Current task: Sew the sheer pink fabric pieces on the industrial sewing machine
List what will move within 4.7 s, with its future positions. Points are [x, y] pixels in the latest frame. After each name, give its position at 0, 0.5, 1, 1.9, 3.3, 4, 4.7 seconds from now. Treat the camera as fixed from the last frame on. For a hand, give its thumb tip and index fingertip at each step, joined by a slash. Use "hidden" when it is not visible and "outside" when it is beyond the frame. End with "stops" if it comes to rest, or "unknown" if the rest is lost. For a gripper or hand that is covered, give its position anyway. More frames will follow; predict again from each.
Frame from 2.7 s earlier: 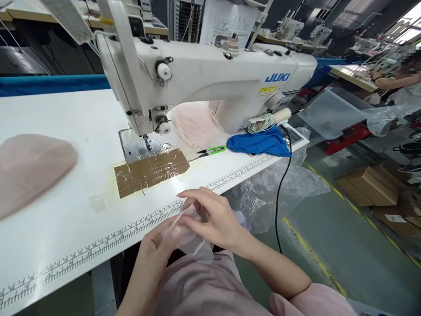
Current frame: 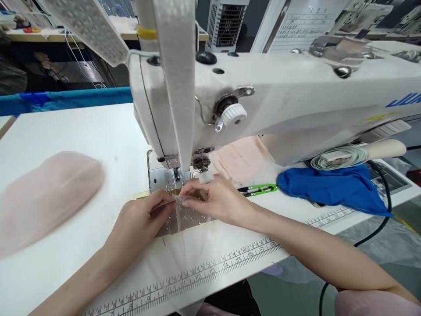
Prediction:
sheer pink fabric piece: [183, 230] [184, 233] [186, 235] [186, 236] [191, 226] [194, 218] [192, 211]
left hand: [172, 203]/[173, 206] [172, 207]/[174, 207] [172, 209]/[174, 209] [173, 211]/[176, 207] [173, 210]/[185, 201] [180, 210]/[188, 197] [180, 209]/[186, 189]
right hand: [186, 200]/[183, 201] [185, 202]/[181, 201] [183, 204]/[181, 203] [183, 208]/[179, 207] [187, 189]/[186, 193] [193, 180]/[190, 171] [195, 191]/[186, 187]

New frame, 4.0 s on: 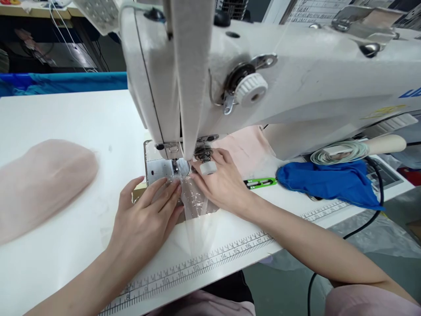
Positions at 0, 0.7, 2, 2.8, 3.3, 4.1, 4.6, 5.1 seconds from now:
sheer pink fabric piece: [192, 211] [190, 203] [186, 198] [186, 203] [180, 187] [181, 198] [180, 190] [179, 182]
left hand: [178, 203]/[186, 189] [178, 202]/[185, 181] [177, 194]/[180, 175] [164, 216]/[169, 229] [175, 195]/[178, 180] [171, 214]/[186, 205] [169, 215]/[187, 201] [168, 199]/[183, 185]
right hand: [192, 172]/[189, 163] [194, 183]/[184, 180] [193, 180]/[184, 174] [209, 203]/[213, 213] [199, 182]/[190, 185] [196, 203]/[197, 214] [194, 201]/[194, 209] [192, 188]/[189, 194]

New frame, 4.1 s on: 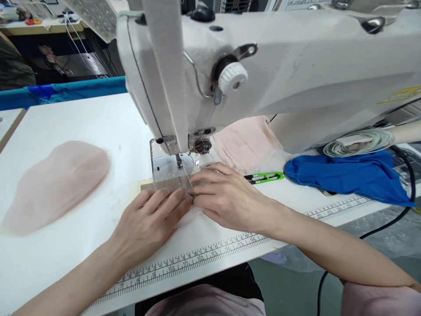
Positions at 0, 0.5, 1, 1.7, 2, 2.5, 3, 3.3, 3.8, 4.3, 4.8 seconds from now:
sheer pink fabric piece: [184, 191] [183, 184] [182, 176] [181, 178] [184, 180] [182, 175] [179, 169] [179, 167] [179, 165] stops
left hand: [175, 206]/[189, 198] [173, 207]/[190, 194] [172, 193]/[186, 179] [169, 194]/[184, 183] [173, 203]/[185, 192] [172, 195]/[185, 183] [171, 187]/[183, 174] [170, 189]/[185, 177] [170, 185]/[183, 174] [170, 183]/[182, 172] [172, 184]/[181, 171]
right hand: [198, 196]/[199, 206] [196, 194]/[197, 202] [194, 182]/[192, 188] [192, 182]/[192, 188] [193, 184]/[193, 192] [192, 180]/[190, 186] [193, 174]/[186, 178] [192, 175]/[186, 178] [194, 172]/[186, 176] stops

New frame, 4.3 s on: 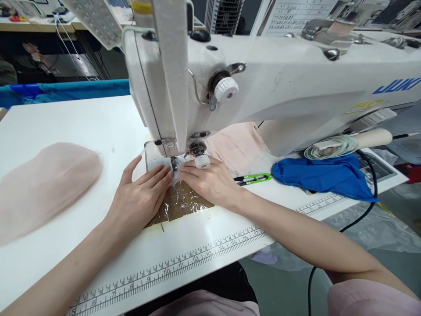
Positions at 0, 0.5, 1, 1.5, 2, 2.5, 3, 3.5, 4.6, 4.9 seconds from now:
sheer pink fabric piece: [174, 166] [174, 164] [169, 183] [175, 192] [176, 189] [177, 189] [177, 189] [177, 187] stops
left hand: [166, 185]/[178, 173] [168, 186]/[177, 172] [162, 187]/[168, 177] [162, 184]/[175, 175] [163, 189]/[178, 176] [161, 189]/[178, 175] [162, 189]/[178, 175] [167, 205]/[176, 198] [172, 197]/[180, 182] [171, 195]/[180, 181]
right hand: [189, 171]/[182, 177] [190, 170]/[182, 175] [185, 181]/[176, 186] [193, 181]/[184, 185] [183, 179]/[181, 171] [182, 179]/[181, 172] [183, 180]/[181, 171] [179, 215]/[184, 194] [188, 193]/[187, 200] [188, 193]/[187, 200]

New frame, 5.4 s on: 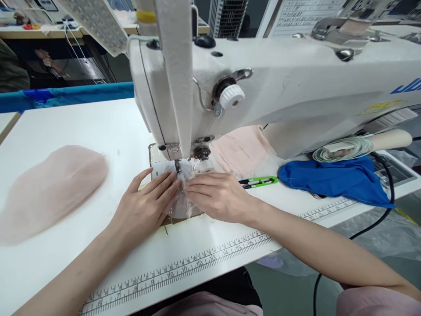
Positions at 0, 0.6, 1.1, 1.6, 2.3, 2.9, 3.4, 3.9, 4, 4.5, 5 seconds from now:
sheer pink fabric piece: [182, 187] [181, 182] [180, 176] [178, 170] [172, 163] [166, 162] [179, 219] [170, 208] [170, 210] [174, 205] [174, 208]
left hand: [173, 196]/[182, 180] [171, 197]/[184, 184] [171, 198]/[184, 186] [175, 201]/[181, 183] [174, 188]/[178, 168] [173, 189]/[171, 171] [172, 201]/[168, 190] [165, 185]/[161, 198] [177, 202]/[167, 201] [172, 202]/[168, 203] [175, 198]/[178, 197]
right hand: [193, 191]/[190, 196] [190, 188]/[186, 190] [190, 188]/[185, 190] [195, 189]/[183, 186] [195, 176]/[183, 175] [198, 178]/[186, 177] [182, 194]/[187, 187] [182, 206]/[176, 213] [179, 214]/[179, 212] [185, 205]/[187, 198] [185, 201]/[186, 202]

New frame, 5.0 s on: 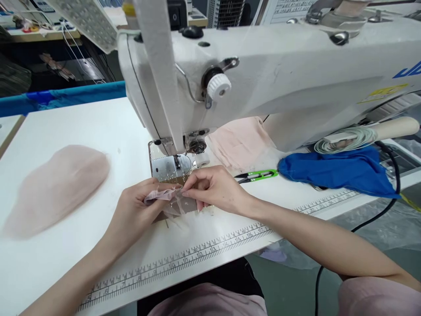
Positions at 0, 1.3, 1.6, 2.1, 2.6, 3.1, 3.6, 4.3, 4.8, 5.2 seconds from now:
sheer pink fabric piece: [173, 202] [170, 212] [171, 216] [172, 218] [173, 221] [173, 218] [171, 192] [174, 183] stops
left hand: [174, 192]/[177, 192] [164, 200]/[171, 198] [165, 201]/[174, 199] [168, 201]/[176, 201] [168, 204]/[175, 204] [169, 205]/[178, 203] [178, 189]/[173, 173] [178, 193]/[184, 189] [181, 197]/[188, 183] [186, 197]/[185, 178]
right hand: [183, 195]/[184, 196] [183, 200]/[183, 204] [177, 211]/[180, 203] [179, 200]/[180, 200] [178, 205]/[181, 204] [188, 207]/[186, 209] [184, 182]/[184, 187] [185, 177]/[186, 180] [193, 177]/[182, 177] [195, 180]/[185, 174]

